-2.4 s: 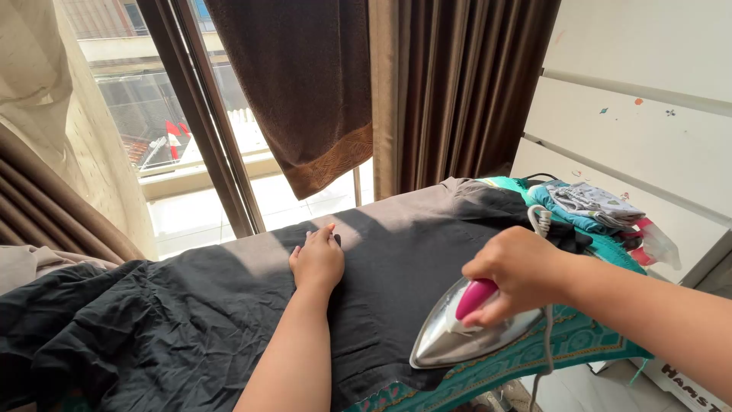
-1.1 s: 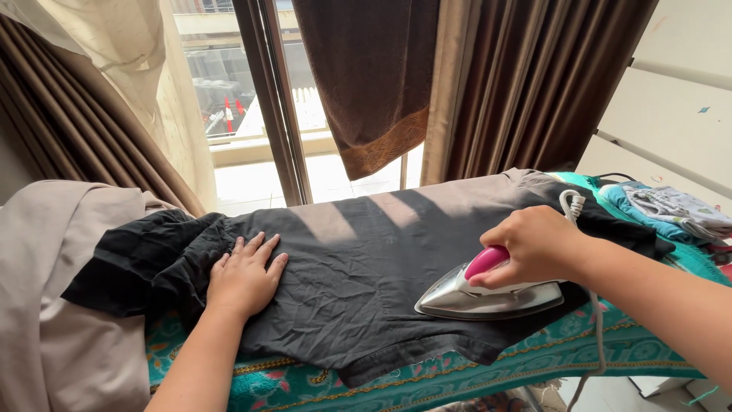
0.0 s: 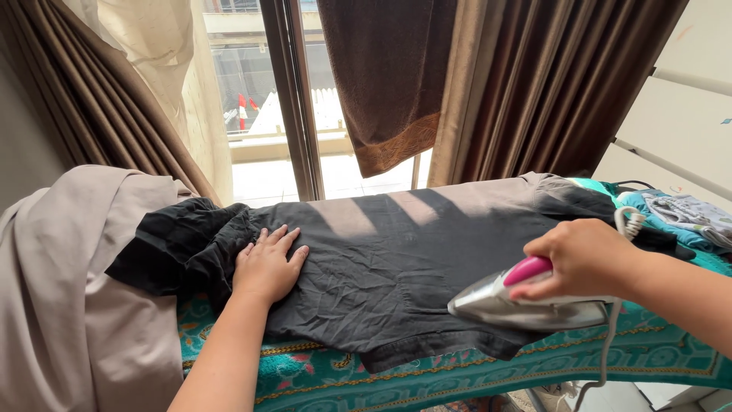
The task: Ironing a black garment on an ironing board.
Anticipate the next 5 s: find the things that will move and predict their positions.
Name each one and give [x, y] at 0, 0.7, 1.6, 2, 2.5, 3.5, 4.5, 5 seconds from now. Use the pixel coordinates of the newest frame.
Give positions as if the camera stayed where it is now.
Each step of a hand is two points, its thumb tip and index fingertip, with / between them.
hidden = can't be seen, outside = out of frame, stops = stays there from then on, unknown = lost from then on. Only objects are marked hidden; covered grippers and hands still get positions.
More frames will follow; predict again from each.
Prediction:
white and pink iron: [532, 300] [494, 259] [409, 254] [374, 261] [348, 281] [323, 266] [326, 280] [316, 289]
black garment: [383, 275] [382, 275] [383, 291] [385, 294] [381, 290] [367, 289] [389, 297] [390, 286]
left hand: [305, 250]/[294, 229] [303, 248]/[294, 229] [219, 269]/[184, 307] [182, 264]/[178, 269] [186, 255]/[186, 258] [177, 263]/[175, 252] [181, 257]/[155, 243] [187, 259]/[167, 244]
right hand: [517, 300]/[542, 276] [462, 251]/[497, 236] [376, 253]/[409, 229] [342, 266]/[374, 236] [316, 286]/[351, 254] [289, 269]/[325, 241] [281, 271]/[326, 253] [273, 287]/[318, 263]

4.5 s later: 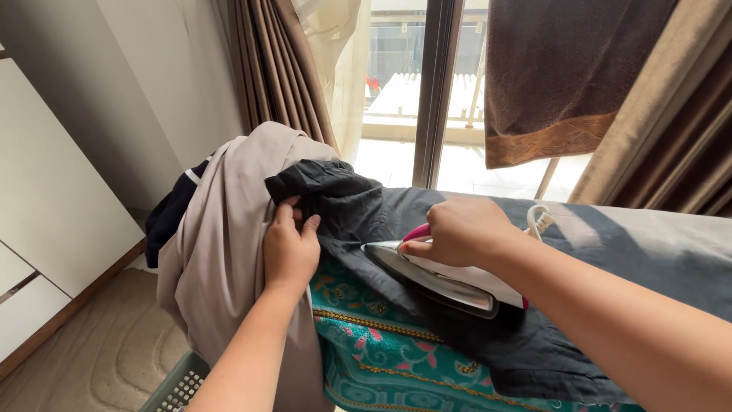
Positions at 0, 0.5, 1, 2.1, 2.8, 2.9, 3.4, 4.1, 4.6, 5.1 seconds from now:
white and pink iron: [444, 276] [432, 282] [427, 300] [447, 323] [576, 306] [589, 341] [562, 354] [499, 303] [459, 252] [448, 215]
black garment: [503, 315] [507, 303] [510, 288] [509, 278] [530, 288] [526, 290] [530, 283] [504, 278] [497, 280] [486, 275]
left hand: [317, 216]/[300, 199] [321, 219]/[308, 202] [321, 220]/[308, 205] [323, 234]/[294, 189] [323, 234]/[294, 192] [322, 235]/[297, 197] [334, 233]/[291, 202] [346, 211]/[323, 224] [317, 204]/[314, 200] [318, 201]/[315, 200]
right hand: [403, 254]/[447, 249] [393, 267]/[438, 257] [395, 289]/[429, 271] [421, 314]/[458, 291] [538, 294]/[578, 278] [557, 331]/[596, 310] [543, 346]/[571, 320] [476, 295]/[509, 274] [435, 237]/[462, 229] [417, 197]/[453, 194]

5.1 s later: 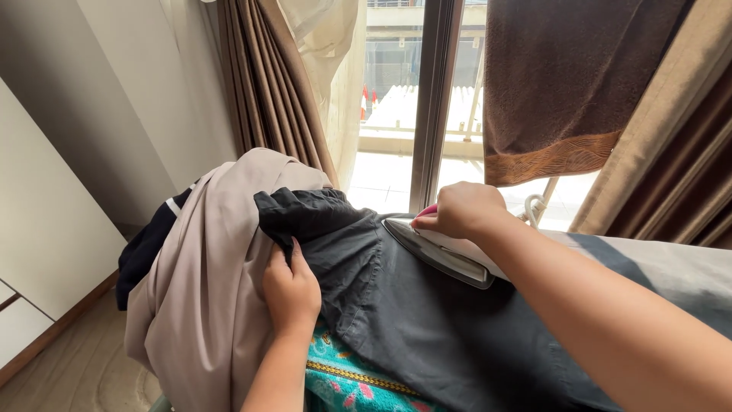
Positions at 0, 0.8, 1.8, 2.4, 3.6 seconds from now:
white and pink iron: [446, 248] [446, 306] [454, 309] [618, 359] outside
black garment: [492, 326] [489, 338] [507, 349] [519, 342] [578, 355]
left hand: [296, 238]/[294, 235] [293, 240]/[295, 241] [293, 240]/[295, 239] [373, 295]/[314, 253] [518, 318]/[527, 277]
right hand: [411, 228]/[451, 224] [417, 293]/[458, 278] [410, 279]/[454, 265] [543, 321]/[592, 302] [691, 341]/outside

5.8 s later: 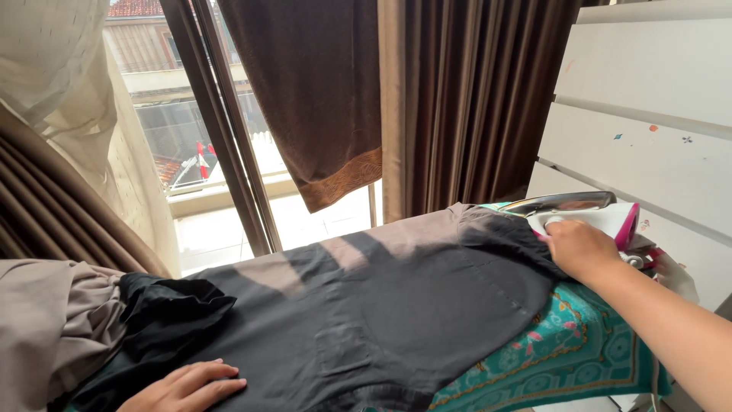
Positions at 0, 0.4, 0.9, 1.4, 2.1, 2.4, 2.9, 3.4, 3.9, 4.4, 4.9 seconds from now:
black garment: [343, 320] [340, 314] [315, 288] [247, 349] [264, 318] [297, 306] [324, 281] [345, 293] [336, 296] [345, 298] [337, 294]
left hand: [215, 408]/[240, 385] outside/[177, 370] [43, 291]/[63, 267] unknown
right hand: [539, 245]/[546, 237] [497, 342]/[485, 318] [477, 296]/[475, 288] [420, 308]/[425, 305] [517, 290]/[524, 289] [529, 285]/[530, 288] [530, 273]/[537, 258] [507, 271]/[508, 251] [476, 308]/[485, 255] [518, 280]/[526, 273] [532, 256]/[544, 256]

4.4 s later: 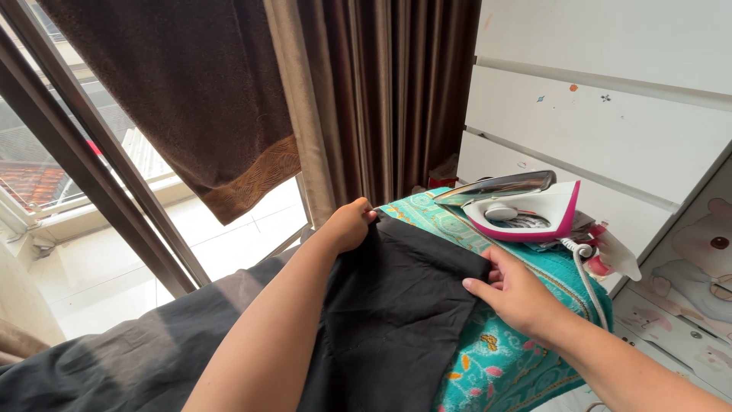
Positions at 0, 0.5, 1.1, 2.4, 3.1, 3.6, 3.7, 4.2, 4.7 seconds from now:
white and pink iron: [517, 208] [517, 208] [517, 210] [407, 282] [405, 308] [402, 267] [404, 262] [391, 251] [369, 255]
black garment: [274, 338] [262, 338] [266, 338] [242, 351] [235, 345] [230, 347] [229, 350] [231, 342] [232, 344]
left hand: [370, 216]/[369, 215] [373, 214]/[369, 202] [365, 217]/[354, 212] [303, 230]/[303, 235] [297, 227]/[301, 231] [296, 227]/[298, 226] [295, 227]/[296, 225] stops
right hand: [464, 287]/[471, 274] [476, 258]/[488, 253] [506, 256]/[512, 236] [372, 255]/[400, 231] [365, 293]/[406, 274] [369, 249]/[402, 232] [367, 245]/[400, 230] [352, 234]/[384, 220] [331, 235]/[367, 223]

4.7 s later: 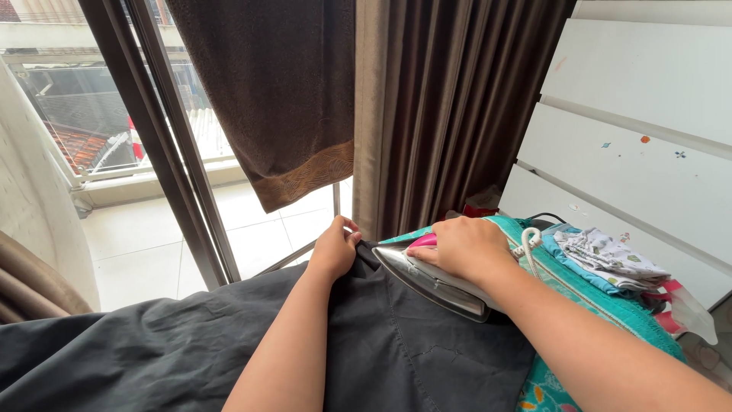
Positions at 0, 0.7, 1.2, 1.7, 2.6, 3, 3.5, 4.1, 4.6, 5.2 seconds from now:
white and pink iron: [440, 278] [478, 265] [473, 274] [458, 276] [512, 383] [552, 299] [490, 270] [597, 229] [593, 242] [600, 266]
black garment: [280, 343] [274, 340] [284, 343] [284, 345] [288, 344] [294, 344] [297, 339] [329, 322] [316, 346] [292, 386]
left hand: [358, 235]/[354, 231] [358, 232]/[351, 228] [359, 232]/[353, 228] [360, 233]/[353, 228] [360, 234]/[353, 228] [360, 233]/[354, 229] [358, 234]/[352, 229] [359, 232]/[353, 228] [415, 267]/[409, 260] outside
right hand: [409, 251]/[442, 245] [450, 240]/[486, 239] [446, 248]/[481, 244] [431, 257]/[465, 247] [506, 384]/[533, 347] [517, 277]/[548, 262] [460, 247]/[494, 242] [577, 193]/[608, 198] [551, 265]/[562, 251] [665, 268]/[677, 253]

